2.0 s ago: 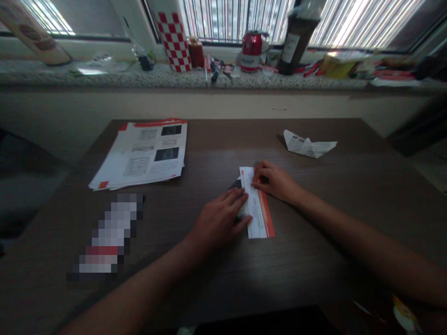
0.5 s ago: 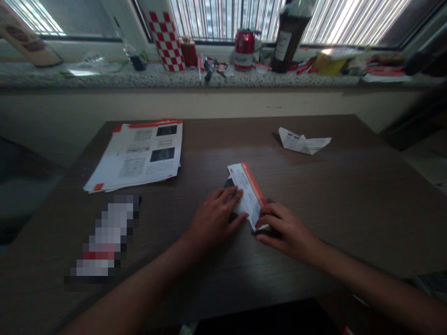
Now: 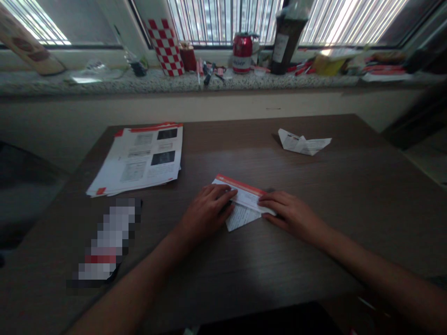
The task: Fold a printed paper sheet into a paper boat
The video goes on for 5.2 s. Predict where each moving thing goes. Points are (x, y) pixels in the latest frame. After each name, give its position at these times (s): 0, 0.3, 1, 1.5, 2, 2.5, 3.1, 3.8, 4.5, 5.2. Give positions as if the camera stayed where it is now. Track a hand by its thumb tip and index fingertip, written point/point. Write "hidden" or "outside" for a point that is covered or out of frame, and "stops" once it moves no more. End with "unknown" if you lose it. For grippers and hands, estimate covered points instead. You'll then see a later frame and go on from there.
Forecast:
folded printed paper with red edge: (242, 202) (243, 207) (245, 211) (245, 211) (244, 210) (244, 209) (245, 197) (249, 201) (246, 192) (245, 193)
left hand: (231, 206)/(237, 194) (226, 202)/(232, 193) (225, 206)/(231, 195) (225, 205)/(232, 191) (223, 208)/(233, 199) (228, 216)/(238, 211) (244, 225)/(249, 201) (244, 224)/(249, 202) (246, 216)/(245, 196) (240, 220)/(244, 198)
right hand: (266, 215)/(257, 207) (271, 205)/(262, 201) (266, 207)/(258, 196) (266, 207)/(257, 191) (266, 214)/(258, 197) (267, 223)/(254, 212) (264, 227)/(253, 204) (259, 220)/(248, 202) (261, 203)/(251, 196) (266, 210)/(253, 196)

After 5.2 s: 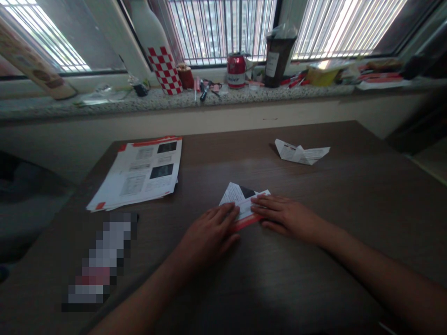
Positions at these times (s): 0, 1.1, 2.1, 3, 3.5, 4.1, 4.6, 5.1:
folded printed paper with red edge: (242, 206) (243, 206) (241, 200) (245, 208) (246, 216) (246, 217) (245, 215) (243, 214)
left hand: (236, 235)/(241, 211) (233, 230)/(242, 215) (218, 219)/(228, 211) (217, 203)/(216, 203) (218, 210)/(217, 201) (229, 227)/(241, 214) (235, 244)/(251, 228) (233, 238)/(244, 226)
right hand: (264, 224)/(250, 209) (265, 218)/(255, 209) (271, 205)/(262, 200) (274, 199)/(273, 199) (269, 206)/(265, 196) (268, 208)/(262, 198) (268, 208)/(263, 194) (266, 219)/(256, 207)

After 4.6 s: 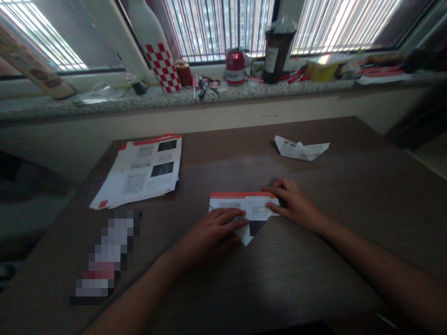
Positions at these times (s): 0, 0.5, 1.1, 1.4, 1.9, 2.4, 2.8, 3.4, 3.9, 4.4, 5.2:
folded printed paper with red edge: (245, 211) (243, 210) (239, 205) (242, 214) (245, 219) stops
left hand: (236, 239)/(251, 224) (234, 233)/(245, 222) (221, 219)/(238, 199) (232, 221)/(239, 203) (232, 227)/(245, 210) (233, 227)/(246, 212) (233, 226)/(248, 212) (235, 227)/(248, 212) (235, 228)/(244, 206) (237, 228)/(246, 209) (238, 228)/(246, 209)
right hand: (268, 204)/(263, 190) (266, 215)/(256, 203) (264, 230)/(248, 212) (267, 225)/(250, 207) (265, 215)/(255, 209) (265, 223)/(250, 209) (261, 231)/(245, 214) (262, 232)/(249, 212) (258, 236)/(243, 215) (257, 232)/(244, 215) (249, 210)/(235, 196)

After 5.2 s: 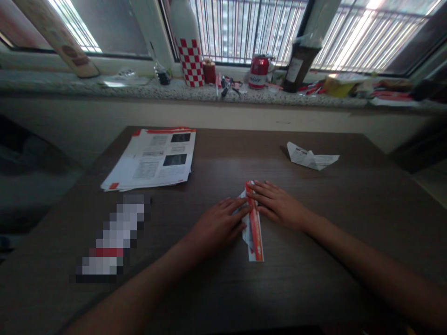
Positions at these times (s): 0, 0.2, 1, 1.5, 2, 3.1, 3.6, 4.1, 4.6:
left hand: (245, 225)/(254, 208) (245, 226)/(254, 208) (253, 236)/(255, 208) (253, 235)/(255, 208) (252, 236)/(254, 210) (248, 235)/(255, 212) (249, 228)/(255, 212) stops
right hand: (258, 210)/(245, 194) (256, 210)/(245, 195) (255, 209)/(244, 194) (256, 208)/(245, 191) (255, 209)/(245, 190) (259, 210)/(249, 196) (268, 243)/(253, 228) (272, 251)/(253, 235) (274, 262)/(255, 246)

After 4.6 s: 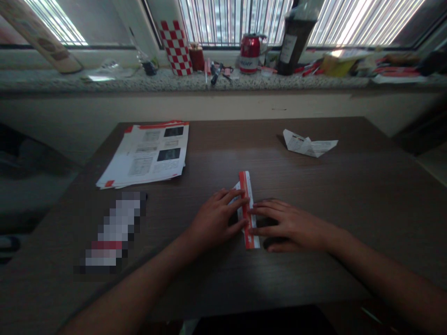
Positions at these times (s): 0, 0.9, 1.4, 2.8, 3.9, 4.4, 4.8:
right hand: (270, 249)/(250, 235) (269, 250)/(251, 236) (270, 250)/(250, 236) (251, 197)/(241, 180) (252, 193)/(240, 181) (252, 188)/(251, 186) (251, 185)/(253, 187)

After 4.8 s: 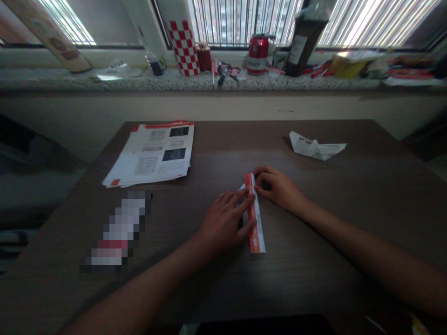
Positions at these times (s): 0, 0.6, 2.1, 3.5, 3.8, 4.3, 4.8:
right hand: (256, 187)/(258, 189) (255, 169)/(256, 171) (256, 182)/(257, 182) (260, 214)/(262, 212) (261, 207)/(263, 209) (261, 216)/(264, 215) (263, 235)/(264, 233)

